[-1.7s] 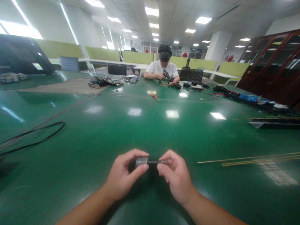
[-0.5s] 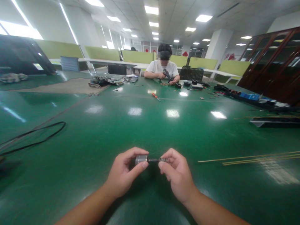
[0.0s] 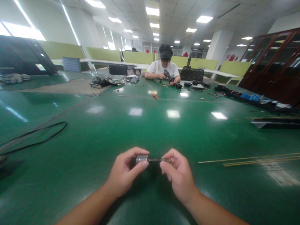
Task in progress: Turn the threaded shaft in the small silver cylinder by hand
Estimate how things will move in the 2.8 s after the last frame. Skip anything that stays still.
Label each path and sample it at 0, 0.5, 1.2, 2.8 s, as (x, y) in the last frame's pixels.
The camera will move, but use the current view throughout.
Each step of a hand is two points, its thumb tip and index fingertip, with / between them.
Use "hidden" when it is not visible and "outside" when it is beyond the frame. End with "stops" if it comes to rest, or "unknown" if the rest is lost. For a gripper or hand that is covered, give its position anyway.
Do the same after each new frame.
small silver cylinder with threaded shaft: (146, 159) (145, 159) (144, 158) (142, 151)
left hand: (147, 161)/(148, 156) (147, 161)/(148, 156) (147, 160)/(147, 155) (143, 152)/(137, 150)
right hand: (160, 162)/(164, 162) (160, 162)/(164, 162) (161, 162)/(165, 162) (165, 155)/(166, 162)

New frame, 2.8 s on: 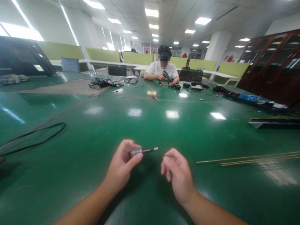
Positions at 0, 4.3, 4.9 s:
small silver cylinder with threaded shaft: (140, 152) (130, 167) (151, 165)
left hand: (142, 153)/(135, 151) (131, 180)/(134, 163) (155, 168)/(155, 161)
right hand: (163, 156)/(164, 163) (153, 179)/(159, 156) (161, 177)/(163, 155)

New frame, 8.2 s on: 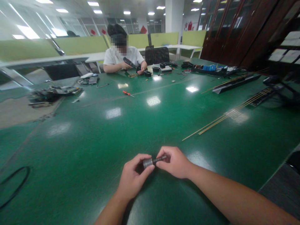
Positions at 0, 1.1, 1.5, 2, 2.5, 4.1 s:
small silver cylinder with threaded shaft: (151, 162) (149, 162) (147, 162) (146, 163) (145, 163) hidden

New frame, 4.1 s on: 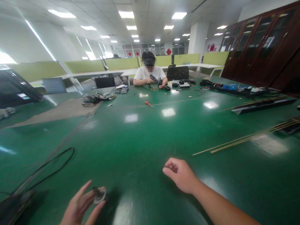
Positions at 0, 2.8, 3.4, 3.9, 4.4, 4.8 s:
right hand: (164, 170)/(165, 172) (167, 164)/(166, 174) (165, 171)/(161, 156) (166, 174)/(161, 163) (164, 174)/(160, 171) (163, 173)/(161, 171)

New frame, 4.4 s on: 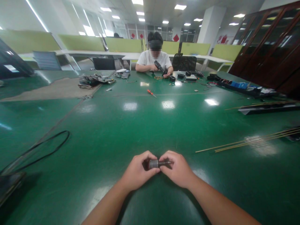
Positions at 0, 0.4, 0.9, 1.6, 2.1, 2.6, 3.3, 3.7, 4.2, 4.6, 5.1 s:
left hand: (159, 168)/(157, 163) (159, 167)/(157, 163) (159, 167)/(156, 163) (157, 166)/(156, 162) (157, 165)/(155, 160) stops

